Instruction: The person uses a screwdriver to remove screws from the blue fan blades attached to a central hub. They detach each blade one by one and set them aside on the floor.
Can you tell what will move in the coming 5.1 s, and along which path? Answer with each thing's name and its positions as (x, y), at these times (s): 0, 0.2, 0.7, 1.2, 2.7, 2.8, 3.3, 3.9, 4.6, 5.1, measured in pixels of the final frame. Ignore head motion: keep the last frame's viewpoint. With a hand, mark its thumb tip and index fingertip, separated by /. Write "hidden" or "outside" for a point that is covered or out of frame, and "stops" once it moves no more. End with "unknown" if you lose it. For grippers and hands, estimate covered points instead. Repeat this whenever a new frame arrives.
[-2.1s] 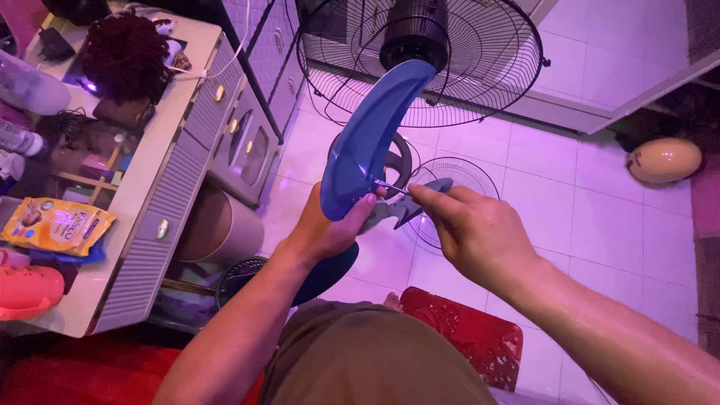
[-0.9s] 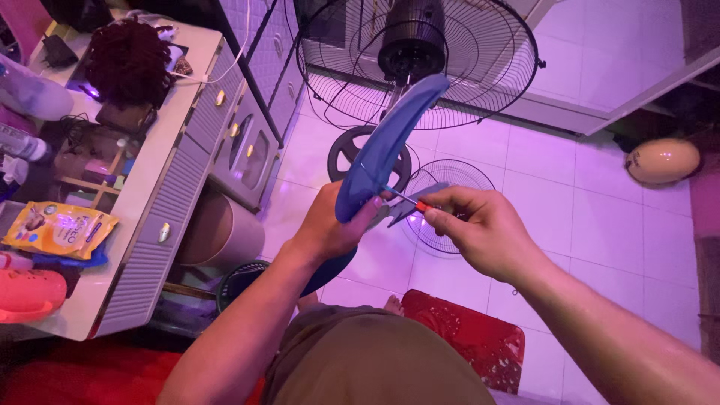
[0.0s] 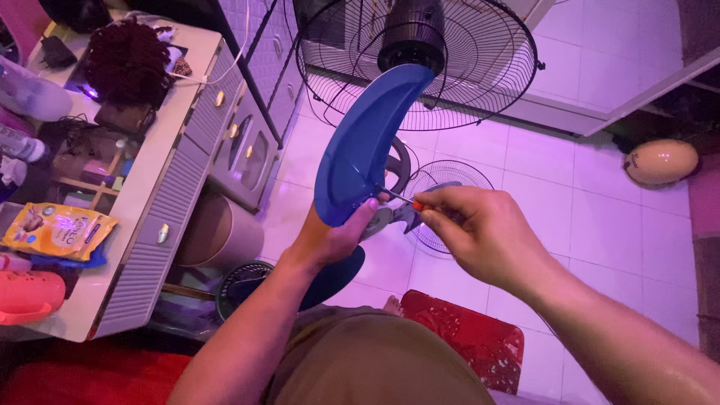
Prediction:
right hand: (426, 216)/(420, 204) (428, 219)/(418, 208) (432, 222)/(423, 206) (434, 231)/(421, 203) (427, 225)/(415, 199) (435, 228)/(421, 195) (434, 228)/(415, 199) (425, 218)/(415, 207) (420, 217)/(406, 211) (427, 213)/(422, 200)

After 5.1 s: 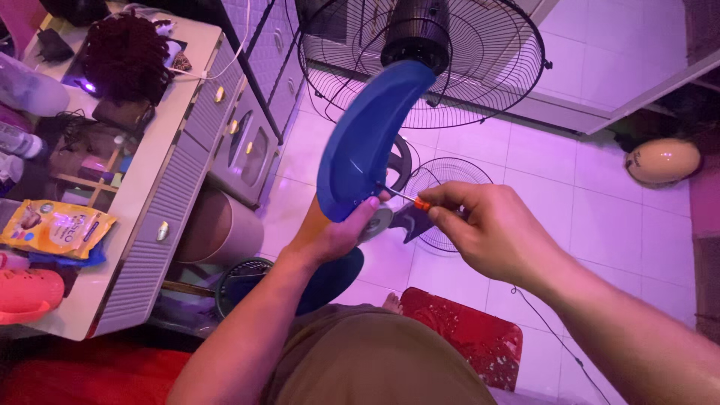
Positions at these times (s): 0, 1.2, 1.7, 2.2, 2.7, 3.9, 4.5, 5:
left hand: (374, 198)/(382, 192) (374, 193)/(384, 177) (374, 192)/(382, 172) (374, 195)/(383, 185) (375, 198)/(380, 177) (374, 204)/(382, 197) (378, 208)/(386, 201) (378, 195)/(387, 186)
right hand: (429, 213)/(425, 201) (442, 224)/(425, 200) (432, 226)/(417, 198) (435, 219)/(417, 194) (444, 228)/(417, 196) (423, 222)/(418, 199) (426, 219)/(422, 203) (428, 206)/(424, 196)

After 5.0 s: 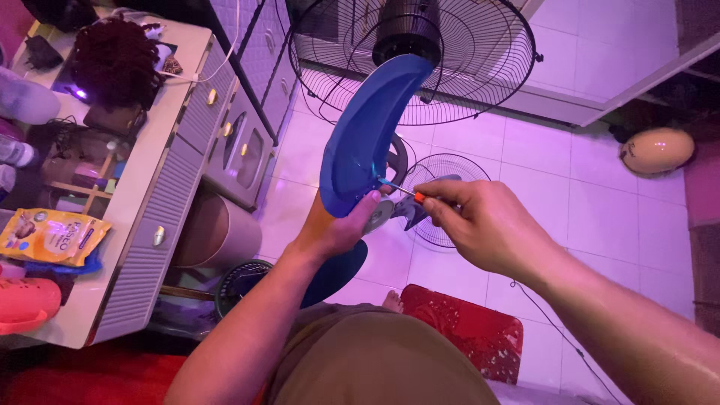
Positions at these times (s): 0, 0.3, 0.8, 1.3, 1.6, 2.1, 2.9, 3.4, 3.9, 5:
blue three-blade fan propeller with grey hub: (378, 211) (381, 216) (377, 217) (377, 217) (377, 223) (377, 224) (376, 237) (381, 263) (386, 264) (387, 255)
screwdriver with orange and clear handle: (420, 197) (426, 197) (421, 198) (417, 198) (417, 196) (449, 195) (450, 139) (419, 163) (425, 160) (427, 157)
left hand: (375, 194)/(384, 185) (379, 199)/(387, 190) (375, 201)/(381, 189) (371, 204)/(379, 195) (372, 198)/(382, 186) (370, 196)/(379, 165) (374, 222)/(384, 188) (377, 228)/(394, 205) (383, 225)/(404, 205) (381, 212)/(412, 187)
right hand: (425, 205)/(421, 194) (432, 204)/(422, 189) (426, 212)/(419, 195) (439, 223)/(415, 189) (433, 216)/(417, 191) (464, 218)/(454, 186) (459, 132)/(449, 129) (430, 155)/(422, 156) (440, 135)/(430, 149) (466, 162)/(424, 142)

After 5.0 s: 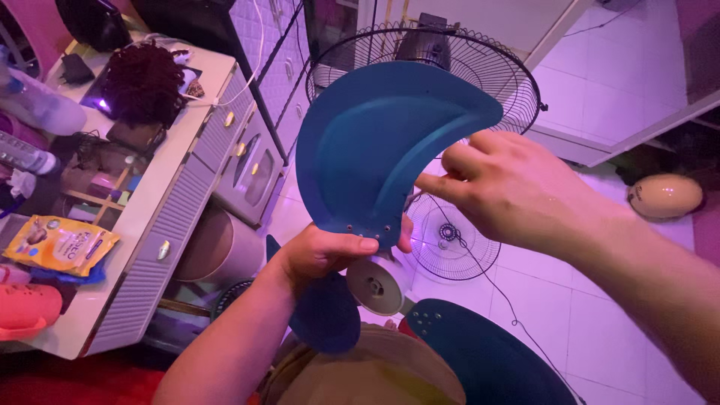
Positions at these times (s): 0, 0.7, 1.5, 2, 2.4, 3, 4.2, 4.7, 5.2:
blue three-blade fan propeller with grey hub: (377, 285) (383, 276) (388, 276) (385, 285) (384, 287) (369, 247) (378, 221) (380, 210) (381, 209)
screwdriver with orange and clear handle: (422, 190) (429, 181) (434, 179) (436, 177) (428, 190) (524, 179) (430, 247) (425, 243) (424, 238)
left hand: (373, 242)/(405, 219) (377, 235)/(413, 205) (387, 236)/(410, 225) (385, 242)/(411, 227) (380, 236)/(409, 214) (372, 220)/(387, 202) (384, 212)/(392, 192) (379, 206)/(390, 186) (379, 207)/(386, 188)
right hand: (459, 198)/(420, 177) (455, 190)/(417, 184) (414, 203)/(402, 192) (430, 187)/(427, 192) (419, 199)/(414, 201) (530, 209)/(513, 176) (446, 271)/(433, 241) (446, 253)/(422, 236) (429, 255)/(422, 228)

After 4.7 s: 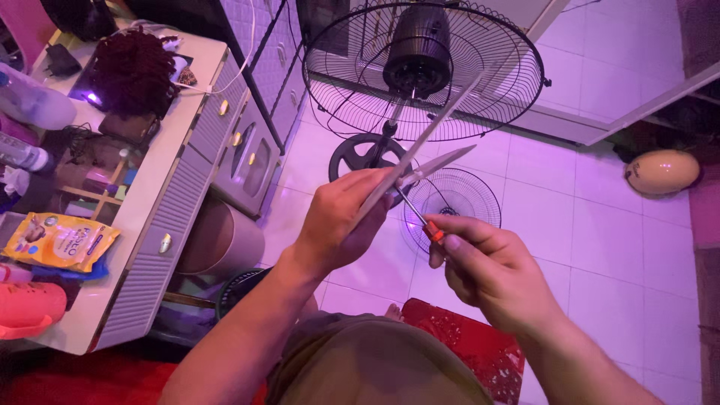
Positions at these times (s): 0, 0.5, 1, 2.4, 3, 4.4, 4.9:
blue three-blade fan propeller with grey hub: (388, 198) (387, 197) (385, 219) (372, 238) (372, 236) (331, 206) (332, 219)
screwdriver with orange and clear handle: (433, 231) (433, 225) (431, 223) (407, 243) (405, 242) (372, 221) (410, 234)
left hand: (387, 194)/(398, 173) (386, 195)/(393, 176) (381, 213)/(385, 203) (373, 227)/(387, 209) (368, 231)/(388, 205) (331, 206)/(328, 168) (327, 217)/(320, 160)
right hand: (456, 240)/(430, 223) (438, 242)/(430, 215) (446, 247)/(436, 215) (416, 258)/(398, 235) (410, 260)/(396, 239) (380, 235)/(375, 222) (422, 244)/(411, 221)

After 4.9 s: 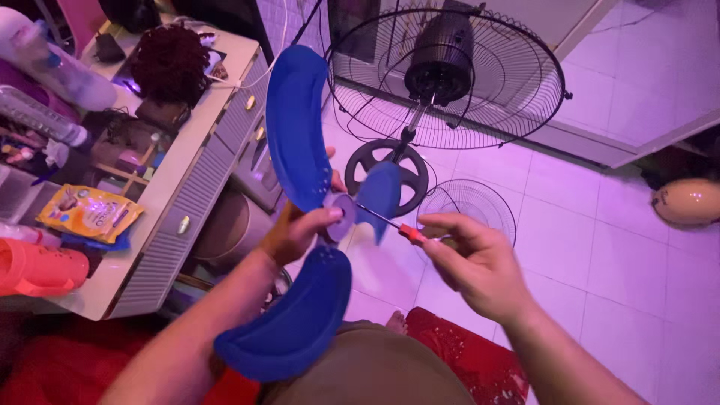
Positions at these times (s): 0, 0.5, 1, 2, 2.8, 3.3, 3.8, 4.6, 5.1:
blue three-blade fan propeller with grey hub: (338, 216) (376, 248) (372, 244) (369, 248) (371, 256) (372, 258) (378, 255) (375, 242) (374, 245)
screwdriver with orange and clear handle: (412, 234) (415, 244) (418, 244) (423, 255) (419, 258) (427, 258) stops
left hand: (333, 213)/(330, 159) (317, 233)/(386, 184) (339, 191)/(397, 164) (370, 214)/(391, 196) (378, 208)/(384, 210) (380, 205)/(388, 208) (389, 211)/(398, 206) (378, 195)/(388, 194) (382, 181)/(390, 195)
right hand: (423, 245)/(414, 222) (431, 262)/(421, 235) (436, 264)/(425, 238) (443, 277)/(428, 249) (429, 275)/(415, 250) (469, 293)/(430, 244) (458, 294)/(430, 248) (448, 278)/(432, 247) (449, 281)/(431, 255)

